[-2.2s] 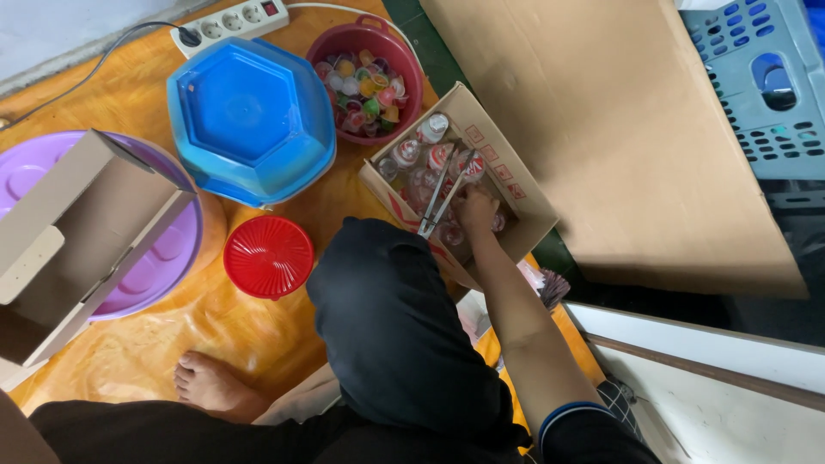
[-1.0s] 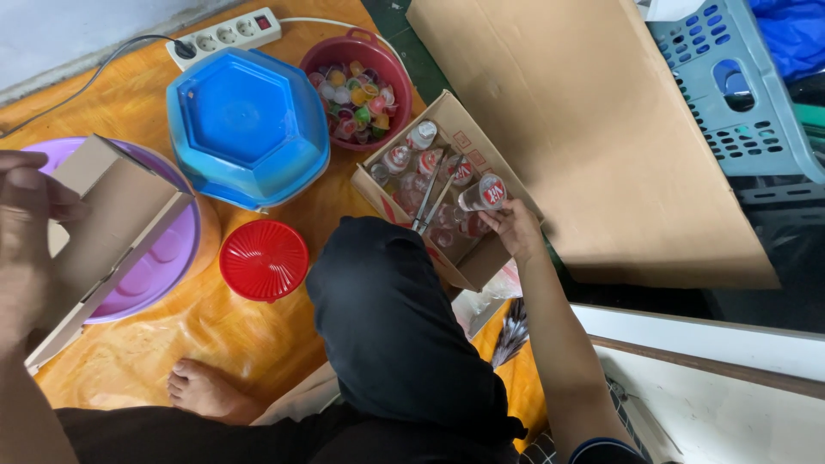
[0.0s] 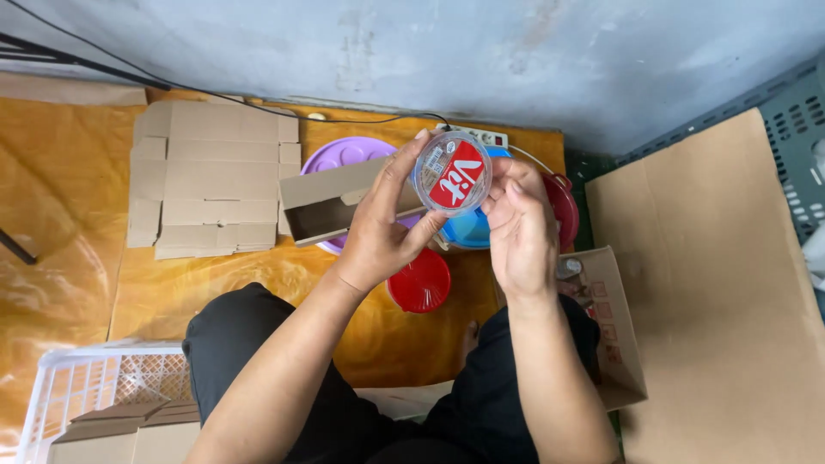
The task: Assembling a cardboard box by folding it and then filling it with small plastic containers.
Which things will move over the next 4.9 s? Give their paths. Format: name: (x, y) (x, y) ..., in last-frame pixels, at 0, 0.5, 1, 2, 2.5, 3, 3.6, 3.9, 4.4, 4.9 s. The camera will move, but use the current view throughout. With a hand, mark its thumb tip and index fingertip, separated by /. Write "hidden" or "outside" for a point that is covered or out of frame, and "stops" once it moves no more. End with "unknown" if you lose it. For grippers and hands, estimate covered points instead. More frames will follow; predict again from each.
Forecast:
clear water cup with red lid: (452, 173) (434, 196) (437, 202) (422, 216) (426, 225) stops
left hand: (451, 209)/(425, 138) (427, 233)/(400, 147) (429, 245)/(419, 142) (403, 176)/(401, 157) (406, 176)/(409, 169) (404, 178)/(406, 174) (412, 182)/(410, 170) (414, 182)/(411, 172) (418, 190)/(407, 174) (409, 188)/(400, 166)
right hand: (512, 182)/(488, 168) (458, 228)/(474, 164) (457, 236)/(480, 185) (465, 193)/(439, 166) (461, 192)/(436, 182) (465, 191)/(432, 181) (448, 194)/(429, 187) (445, 197)/(429, 186) (449, 195)/(431, 180) (443, 202)/(435, 176)

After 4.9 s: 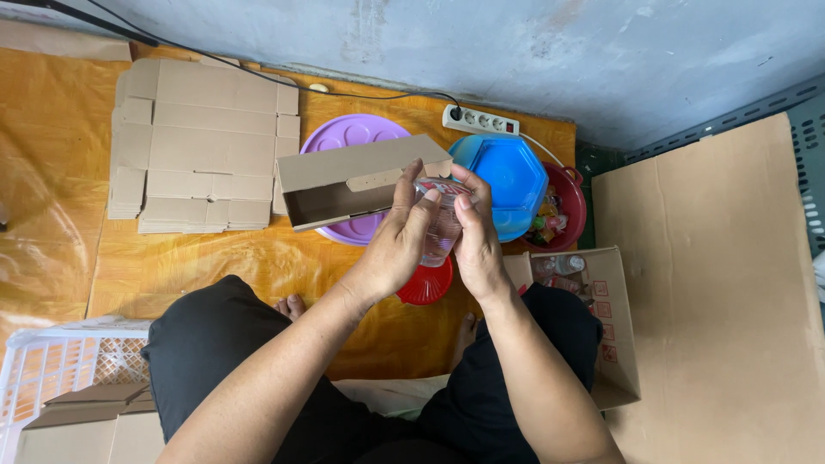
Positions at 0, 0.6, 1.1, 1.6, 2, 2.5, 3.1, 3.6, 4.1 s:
left hand: (432, 183)/(418, 154) (438, 186)/(424, 148) (434, 194)/(423, 151) (444, 195)/(428, 148) (438, 188)/(440, 157) (443, 187)/(447, 157) (435, 191)/(444, 166) stops

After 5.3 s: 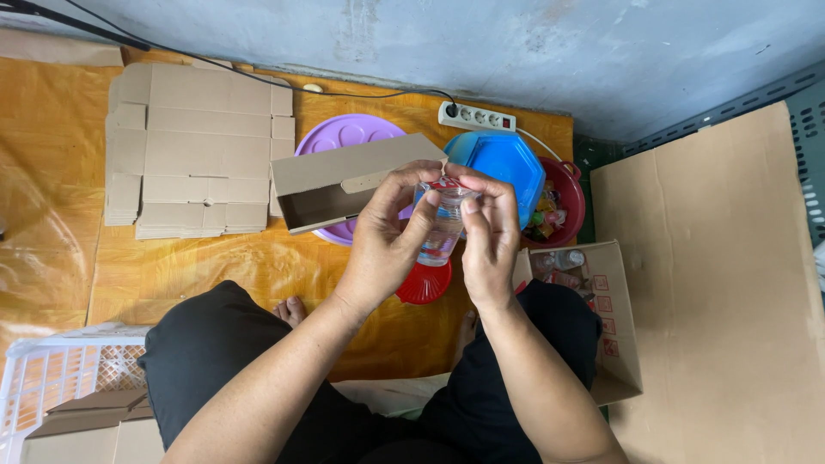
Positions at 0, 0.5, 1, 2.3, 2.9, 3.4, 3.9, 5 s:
clear water cup with red lid: (443, 220) (440, 222) (439, 223) (435, 224) (435, 221) (436, 222) (434, 224) (422, 211)
left hand: (437, 196)/(441, 174) (433, 195)/(437, 173) (432, 193)/(438, 171) (421, 189)/(434, 176) (434, 196)/(432, 174) (425, 196)/(432, 175) (421, 191)/(434, 176) (422, 190)/(411, 163)
right hand: (468, 199)/(462, 180) (463, 200)/(458, 180) (466, 199)/(458, 186) (461, 198)/(452, 185) (450, 200)/(448, 184) (459, 200)/(451, 186) (459, 199)/(452, 187) (450, 206)/(463, 154)

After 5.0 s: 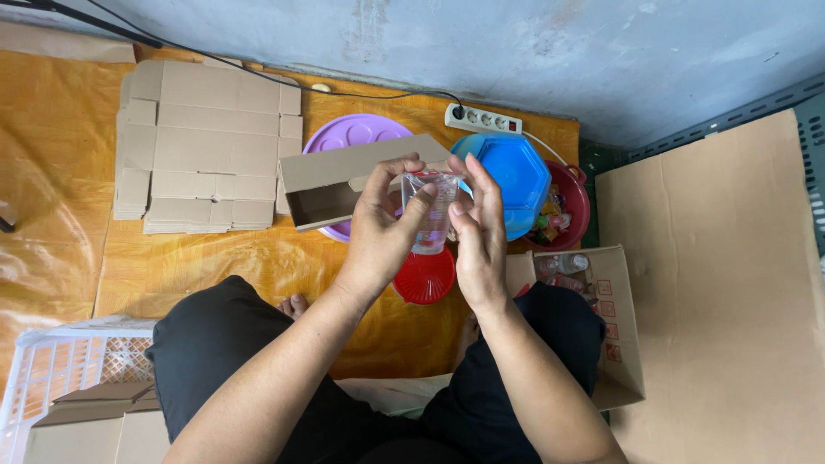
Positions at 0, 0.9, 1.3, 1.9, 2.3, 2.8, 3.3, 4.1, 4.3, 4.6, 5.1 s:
clear water cup with red lid: (429, 210) (429, 215) (410, 202) (405, 191) (409, 187) (409, 191) (406, 191) (406, 192) (405, 188) (403, 186) (396, 188)
left hand: (429, 189)/(419, 163) (418, 214)/(393, 201) (415, 210)/(384, 180) (400, 186)/(376, 189) (401, 178)/(363, 181) (409, 188)/(379, 197) (410, 214)/(379, 207) (397, 216)/(380, 184) (396, 211)/(378, 178) (397, 208)/(375, 170) (404, 213)/(374, 170)
right hand: (457, 206)/(471, 155) (456, 202)/(454, 196) (438, 196)/(438, 180) (437, 203)/(436, 178) (444, 205)/(453, 186) (435, 208)/(437, 191) (422, 210)/(438, 190) (421, 214)/(438, 196) (419, 208)/(436, 192) (416, 207)/(436, 189) (453, 193)/(444, 193)

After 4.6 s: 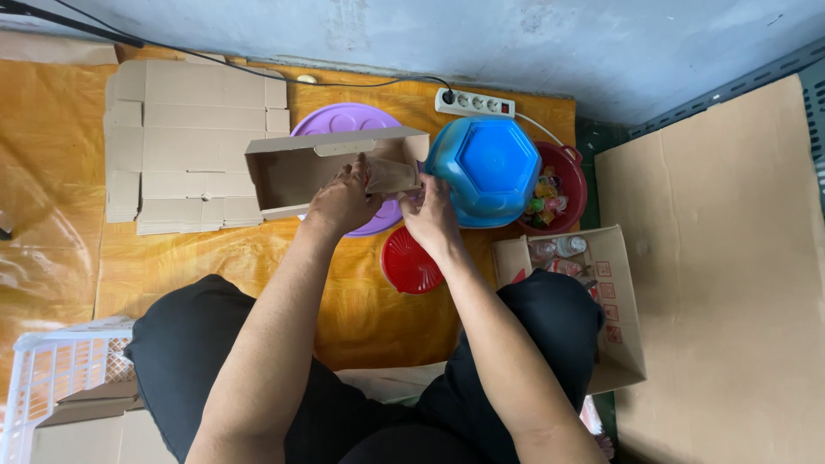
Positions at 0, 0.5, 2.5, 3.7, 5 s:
metal tongs: hidden hidden (550, 300) (554, 278) (556, 264)
left hand: (383, 198)/(359, 159) (389, 202)/(357, 160) (264, 211)/(282, 197) (350, 246)/(357, 213) (368, 243)/(371, 216)
right hand: (400, 196)/(421, 176) (431, 179)/(424, 180) (559, 354)/(558, 357) (567, 267)/(573, 277) (536, 299)/(546, 284)

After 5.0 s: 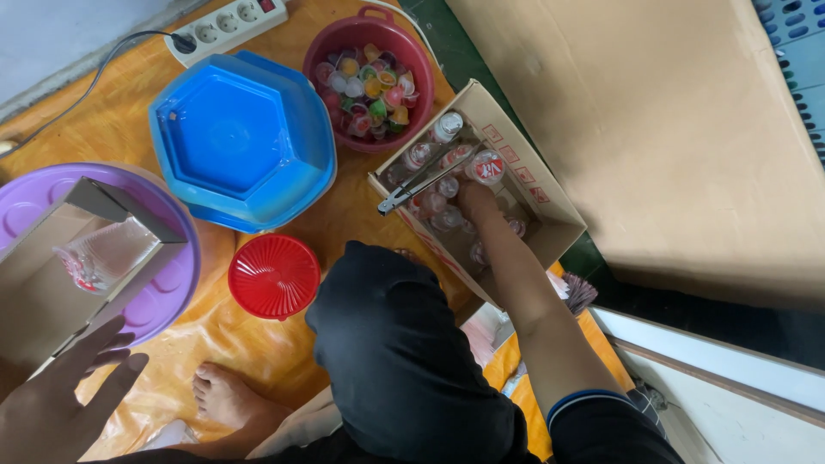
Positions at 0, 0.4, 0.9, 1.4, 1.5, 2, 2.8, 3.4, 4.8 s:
long folded cardboard box: (67, 284) (67, 284) (67, 284) (67, 284) (67, 284) (61, 290) (46, 302) stops
thin clear straw: hidden hidden hidden (237, 236) (170, 246) (129, 260) (61, 282) stops
left hand: (137, 363)/(125, 321) (141, 369)/(126, 333) (98, 395)/(90, 342) (92, 367)/(81, 329) (104, 358)/(87, 326) outside outside outside outside
right hand: (447, 202)/(452, 176) (453, 202)/(456, 186) (477, 232)/(484, 218) (265, 267)/(276, 264) (186, 276)/(196, 272) (76, 267)/(63, 264) (386, 93)/(381, 87) (354, 109)/(367, 82) (357, 132)/(363, 119)

